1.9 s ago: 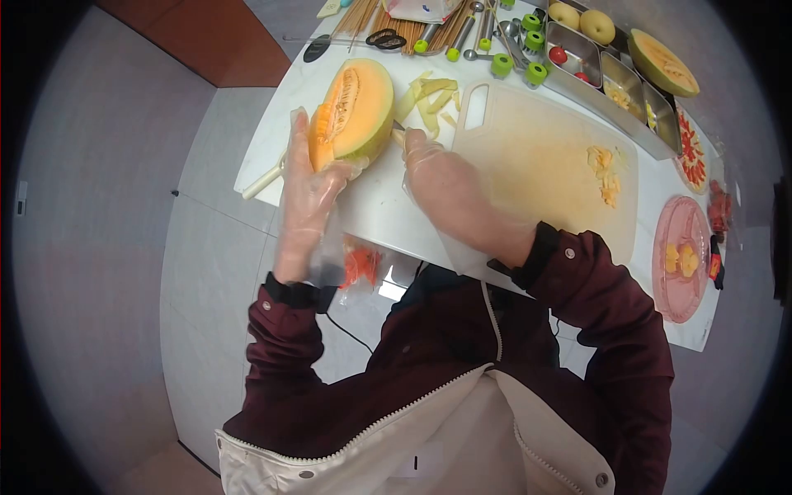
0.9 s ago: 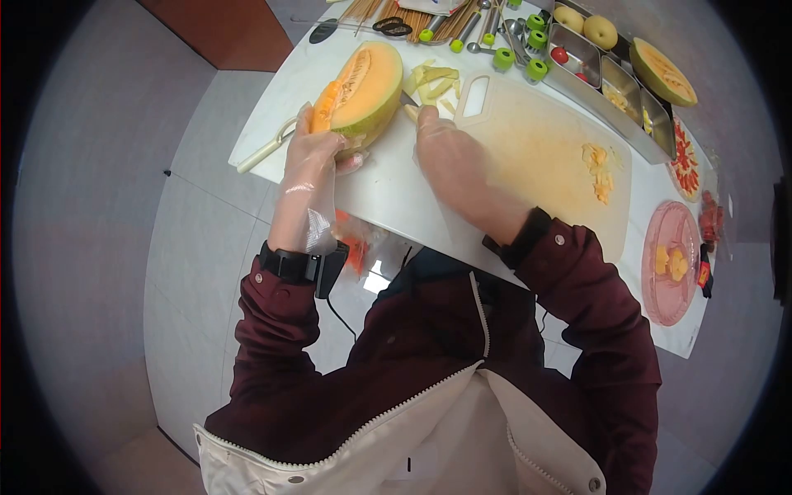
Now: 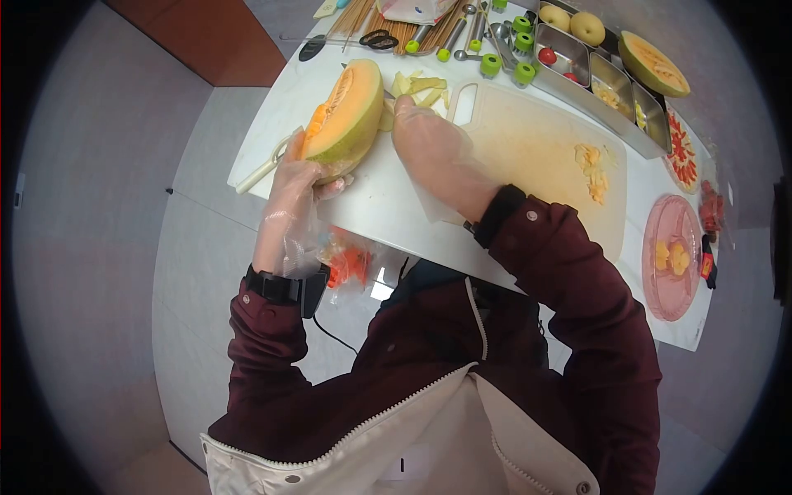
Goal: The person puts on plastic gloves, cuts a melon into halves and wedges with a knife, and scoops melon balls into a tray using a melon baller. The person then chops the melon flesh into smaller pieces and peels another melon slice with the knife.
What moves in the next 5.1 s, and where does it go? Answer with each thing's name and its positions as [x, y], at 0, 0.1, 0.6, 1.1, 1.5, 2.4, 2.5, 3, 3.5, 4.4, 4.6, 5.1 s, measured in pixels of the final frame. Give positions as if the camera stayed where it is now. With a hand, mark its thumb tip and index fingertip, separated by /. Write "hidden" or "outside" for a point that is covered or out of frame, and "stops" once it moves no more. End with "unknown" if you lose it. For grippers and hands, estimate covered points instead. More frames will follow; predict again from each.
knife with cream handle: [391, 100] [391, 100] [400, 106] [403, 108] [393, 99] [399, 98] [398, 97] [403, 105] [396, 82] [397, 84] [429, 62] [540, 76]
large melon piece with seeds: [344, 119] [345, 118] [348, 123] [351, 126] [353, 122] [367, 124] [368, 121] [377, 112] [370, 108] [350, 125] stops
thin melon slice: hidden hidden hidden hidden [348, 114] [369, 106] [370, 106] [376, 102] [370, 100] [268, 44] [259, 40] [402, 86]
left hand: [321, 163]/[314, 133] [319, 166]/[314, 134] [301, 151]/[312, 138] [329, 162]/[314, 135] [338, 162]/[320, 134] [339, 152]/[352, 94] [350, 141]/[358, 82] [371, 120]/[369, 87] [373, 130]/[364, 91] [219, 71]/[247, 55] [220, 73]/[267, 57] [359, 105]/[425, 128]
right hand: [411, 127]/[410, 119] [412, 127]/[413, 120] [426, 136]/[426, 126] [424, 137]/[423, 126] [414, 130]/[414, 118] [416, 136]/[419, 119] [416, 137]/[421, 119] [426, 143]/[428, 128] [415, 117]/[416, 104] [432, 114]/[433, 103] [430, 100]/[440, 90] [558, 130]/[563, 90]

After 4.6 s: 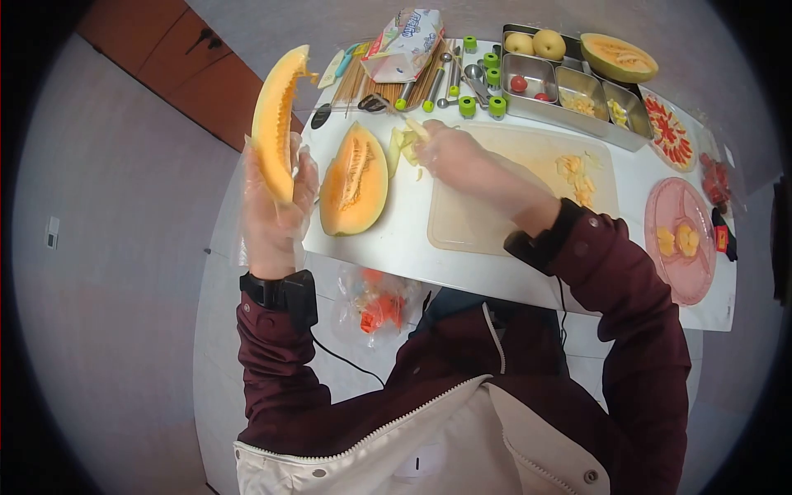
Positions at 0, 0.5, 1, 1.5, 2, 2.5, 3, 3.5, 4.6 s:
knife with cream handle: [406, 119] [477, 110] [388, 131] [368, 144] [367, 152] [378, 140] [374, 147] [373, 160] [384, 151]
thin melon slice: [273, 121] [379, 144] [321, 189] [305, 185] [305, 189] [305, 184] [306, 182] [302, 166] [297, 166]
left hand: [249, 148]/[282, 134] [351, 163]/[401, 173] [292, 207]/[337, 217] [277, 203]/[313, 205] [279, 205]/[305, 199] [275, 198]/[307, 201] [279, 191]/[305, 193] [276, 176]/[301, 174] [270, 180]/[288, 180]
right hand: [412, 149]/[421, 139] [502, 150]/[501, 115] [429, 158]/[414, 129] [409, 166]/[391, 141] [405, 172]/[388, 149] [414, 160]/[397, 135] [412, 168]/[396, 144] [412, 176]/[397, 154] [416, 169]/[417, 162]

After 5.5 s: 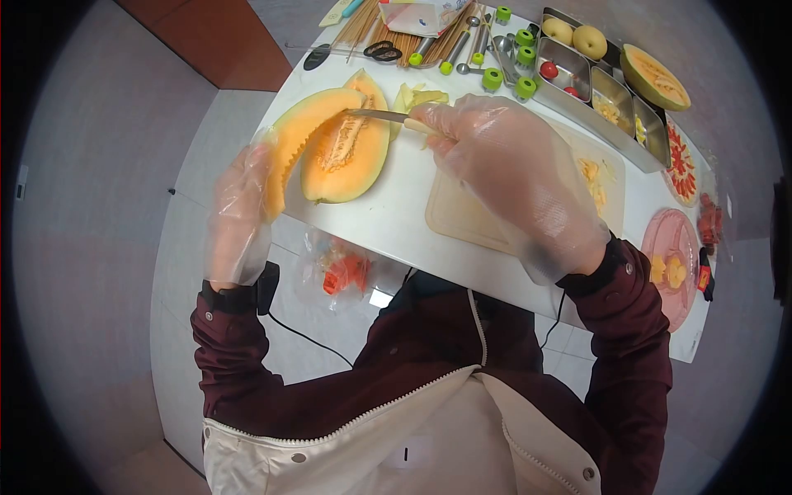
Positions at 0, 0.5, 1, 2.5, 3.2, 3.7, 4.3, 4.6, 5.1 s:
knife with cream handle: [396, 118] [397, 119] [396, 125] [360, 141] [359, 149] [412, 142] [579, 227] [576, 219] [570, 215]
large melon piece with seeds: [348, 146] [348, 146] [348, 146] [345, 136] [345, 136] [362, 118] stops
thin melon slice: [295, 132] [294, 128] [290, 118] [245, 161] [251, 155] [253, 134] [512, 169] [514, 177] [498, 181]
left hand: [265, 147]/[285, 150] [263, 141]/[282, 148] [247, 132]/[269, 134] [234, 201]/[276, 178] [238, 191]/[280, 171] [247, 168]/[282, 152] [480, 174]/[514, 208] [490, 189]/[518, 214] [463, 236]/[446, 210]
right hand: [448, 139]/[445, 129] [459, 153]/[442, 132] [455, 167]/[429, 135] [368, 204]/[383, 150] [366, 204]/[379, 151] [427, 200]/[434, 140] [580, 278]/[593, 238] [578, 267]/[588, 229] [582, 259]/[579, 228]

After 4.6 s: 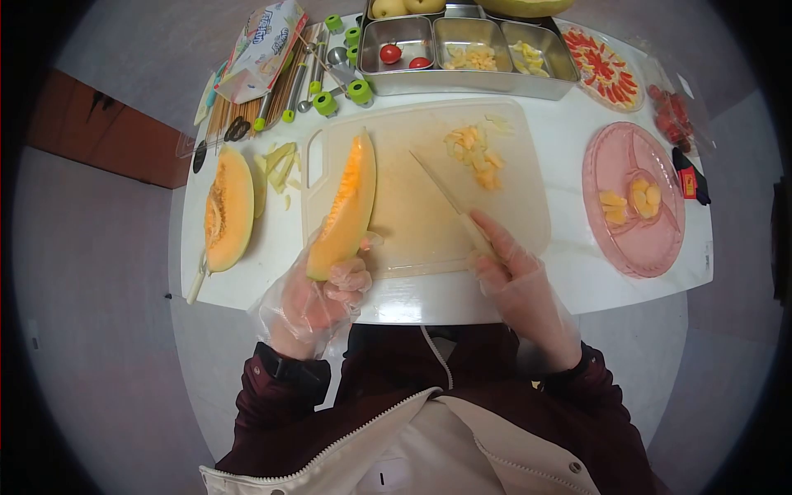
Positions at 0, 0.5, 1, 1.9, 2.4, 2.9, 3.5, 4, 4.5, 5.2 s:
knife with cream handle: [457, 208] [449, 206] [457, 181] [441, 183] [439, 186] [451, 194] [429, 189] [434, 198] [441, 191] [326, 210]
thin melon slice: [348, 207] [347, 211] [349, 217] [352, 216] [353, 213] [356, 211] [353, 212] [362, 214] [349, 209] [342, 227]
left hand: [329, 231]/[368, 242] [314, 291]/[315, 261] [310, 270]/[301, 245] [305, 260]/[297, 239] [304, 261]/[299, 226] [297, 255]/[300, 224] [303, 256]/[297, 231] [312, 255]/[308, 239] [301, 256]/[304, 246] [291, 257]/[275, 218]
right hand: [481, 262]/[478, 212] [478, 252]/[469, 214] [492, 235]/[481, 185] [473, 229]/[459, 179] [470, 215]/[455, 184] [489, 228]/[471, 195] [458, 222]/[445, 196] [463, 230]/[448, 200] [474, 230]/[463, 192] [397, 252]/[350, 205]

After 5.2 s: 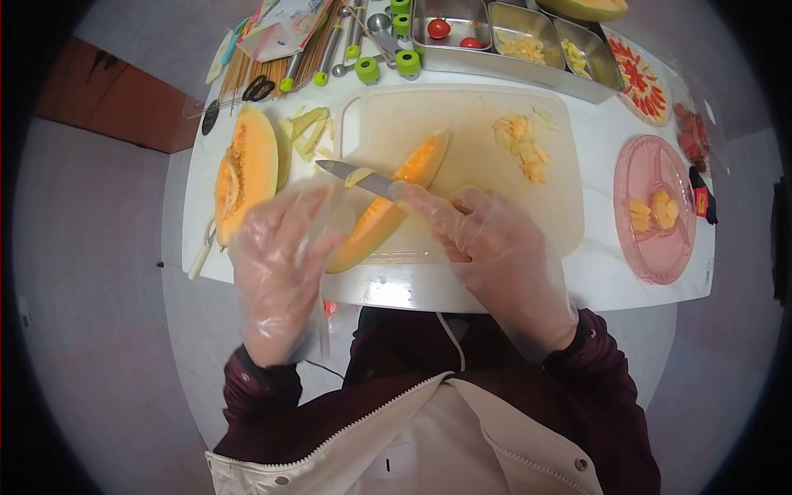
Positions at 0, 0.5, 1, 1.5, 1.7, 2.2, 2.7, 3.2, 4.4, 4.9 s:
knife with cream handle: [381, 187] [429, 173] [490, 160] [503, 168] [504, 173] [530, 168] [436, 225] [432, 254] [443, 233] [451, 232]
thin melon slice: [390, 204] [390, 204] [390, 204] [400, 187] [404, 186] [377, 155] [419, 150] [447, 169] [441, 169] [440, 169]
small melon rind scrap: [359, 177] [402, 157] hidden hidden hidden hidden [404, 206] [392, 240] [420, 222] [428, 217]
left hand: [331, 237]/[319, 191] [308, 155]/[317, 132] [317, 166]/[330, 139] [385, 227]/[372, 192] [387, 227]/[372, 190] [369, 132]/[416, 138] [393, 112]/[444, 126] [417, 121]/[460, 145] [428, 138]/[488, 169] [418, 139]/[468, 145]
right hand: [454, 239]/[414, 184] [488, 234]/[461, 177] [526, 221]/[512, 171] [520, 225]/[521, 176] [521, 228]/[522, 183] [534, 242]/[544, 188] [477, 286]/[488, 251] [470, 284]/[492, 235] [484, 286]/[505, 224] [486, 290]/[514, 212]

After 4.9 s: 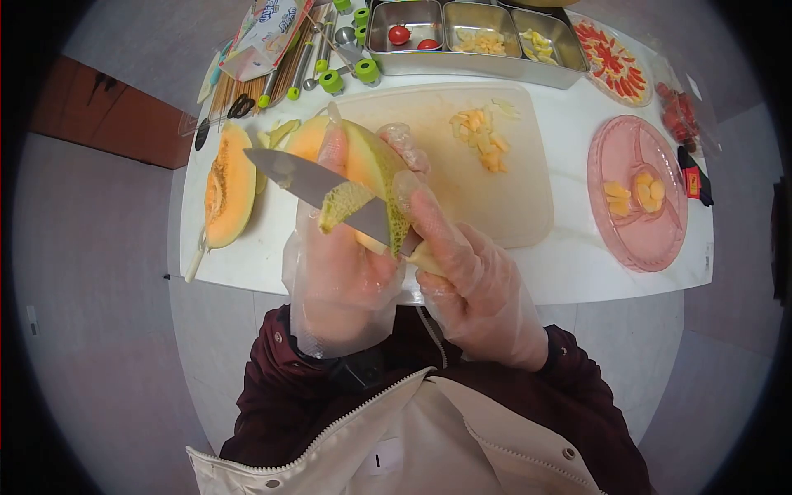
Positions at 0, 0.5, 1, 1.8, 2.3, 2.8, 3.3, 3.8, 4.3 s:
knife with cream handle: [365, 215] [371, 238] [376, 229] [361, 229] [362, 207] [350, 231] [342, 237] [338, 222] [343, 198]
thin melon slice: [356, 161] [370, 171] [376, 170] [369, 171] [356, 170] [356, 177] [342, 180] [353, 186] [345, 180]
small melon rind scrap: [343, 203] [348, 229] [354, 220] [344, 220] [337, 192] [324, 222] [309, 229] [302, 216] [311, 187]
left hand: [328, 137]/[386, 136] [350, 148]/[404, 144] [346, 147]/[402, 152] [340, 144]/[397, 144] [338, 186]/[383, 164] [313, 148]/[384, 144] [309, 154]/[357, 140] [327, 160]/[373, 139] [331, 163]/[381, 144]
right hand: [419, 273]/[413, 189] [427, 292]/[423, 207] [428, 288]/[429, 204] [425, 288]/[415, 200] [422, 279]/[419, 180] [419, 293]/[433, 188] [420, 305]/[424, 202] [421, 291]/[414, 193] [403, 272]/[393, 187]

